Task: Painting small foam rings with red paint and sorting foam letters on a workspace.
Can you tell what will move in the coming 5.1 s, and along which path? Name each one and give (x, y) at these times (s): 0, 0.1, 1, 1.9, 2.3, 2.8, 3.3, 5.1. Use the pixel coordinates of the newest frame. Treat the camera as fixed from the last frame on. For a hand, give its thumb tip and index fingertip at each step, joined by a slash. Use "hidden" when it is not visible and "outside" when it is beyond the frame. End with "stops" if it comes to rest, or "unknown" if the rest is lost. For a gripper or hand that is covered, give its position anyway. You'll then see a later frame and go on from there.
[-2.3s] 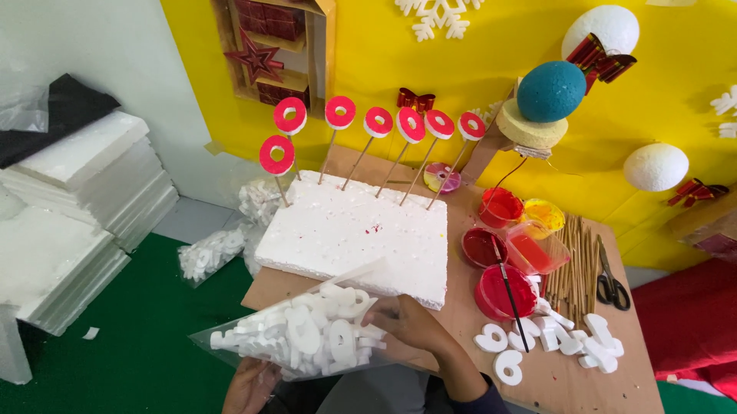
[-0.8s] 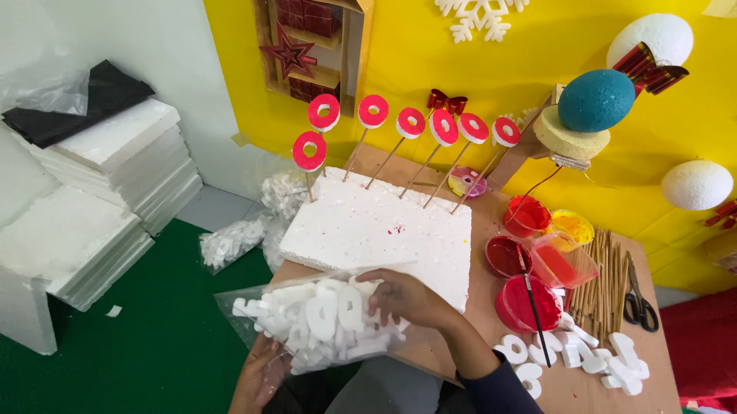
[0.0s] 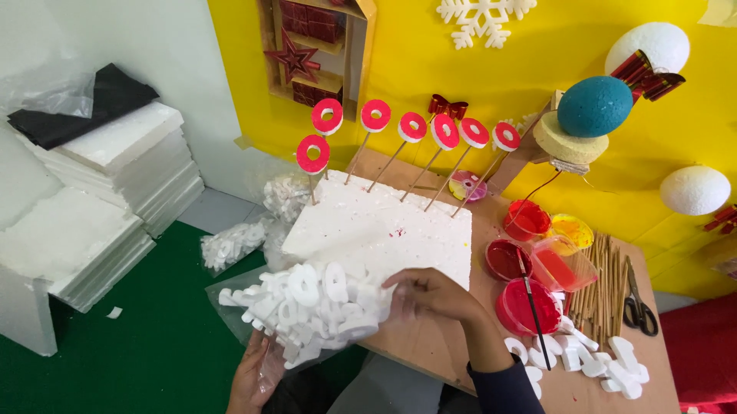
clear plastic bag of foam letters: (305, 310) (309, 310) (322, 321) (319, 322) (319, 322) (316, 323) (316, 323) hidden
white foam letter Q: hidden hidden hidden hidden (443, 300) (463, 341) stops
white foam letter Q: hidden hidden hidden hidden (457, 306) (476, 337) stops
right hand: (401, 292)/(384, 291) (390, 313)/(376, 310) (385, 335)/(377, 331) (373, 315)/(367, 308) (458, 292)/(454, 292) (479, 332)/(478, 319) (399, 357)/(402, 326) (554, 383)/(554, 378)

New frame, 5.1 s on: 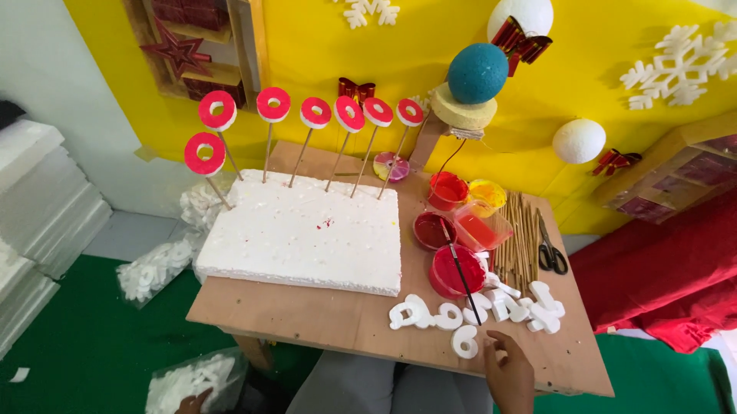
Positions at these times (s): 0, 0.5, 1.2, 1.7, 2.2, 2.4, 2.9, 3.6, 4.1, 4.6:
white foam letter Q: (402, 315) (402, 315) (415, 301) (414, 256) (396, 224) (395, 222) (395, 222) (394, 224) stops
black-handled paintbrush: (463, 276) (463, 276) (463, 276) (463, 276) (463, 272) (468, 271) (550, 249) (490, 249) (503, 249) (498, 245)
right hand: (488, 339)/(489, 334) (420, 338)/(423, 312) (421, 314)/(419, 283) (421, 266)/(416, 238) (463, 260)/(451, 253) (467, 265)/(450, 262) (524, 246)/(513, 241) (474, 256)/(470, 254) (483, 251)/(481, 250) (473, 246)/(479, 252)

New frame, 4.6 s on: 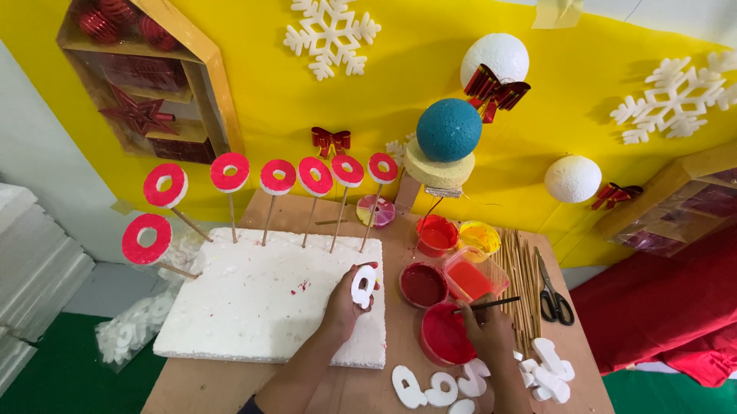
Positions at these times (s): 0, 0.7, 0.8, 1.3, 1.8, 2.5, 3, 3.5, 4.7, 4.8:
white foam letter Q: (363, 286) (362, 285) (362, 285) (370, 286) (385, 298) (388, 301) stops
black-handled paintbrush: (486, 305) (489, 304) (491, 304) (547, 307) (477, 297) stops
left hand: (355, 267)/(373, 266) (353, 268)/(365, 270) (354, 268)/(366, 269) (358, 268)/(382, 260) (373, 283)/(392, 278) (379, 285)/(398, 288) stops
right hand: (459, 304)/(467, 309) (461, 304)/(471, 304) (463, 303)/(472, 303) (537, 294)/(532, 299) (475, 296)/(471, 294) (468, 300)/(468, 301) stops

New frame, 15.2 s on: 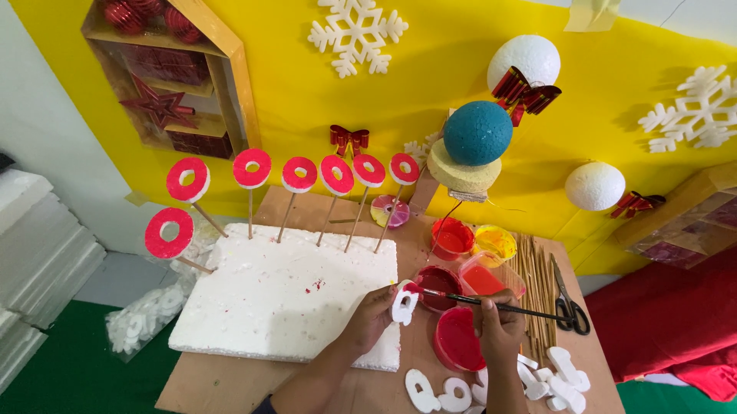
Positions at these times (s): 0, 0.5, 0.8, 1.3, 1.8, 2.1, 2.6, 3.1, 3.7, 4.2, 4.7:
left hand: (396, 289)/(411, 291) (396, 288)/(410, 291) (395, 287)/(410, 289) (394, 286)/(410, 288) (393, 286)/(408, 290) (394, 287)/(408, 289) (395, 288)/(410, 292) (396, 288)/(409, 294) (395, 288)/(408, 295) (394, 286)/(408, 289) (388, 278)/(405, 269)

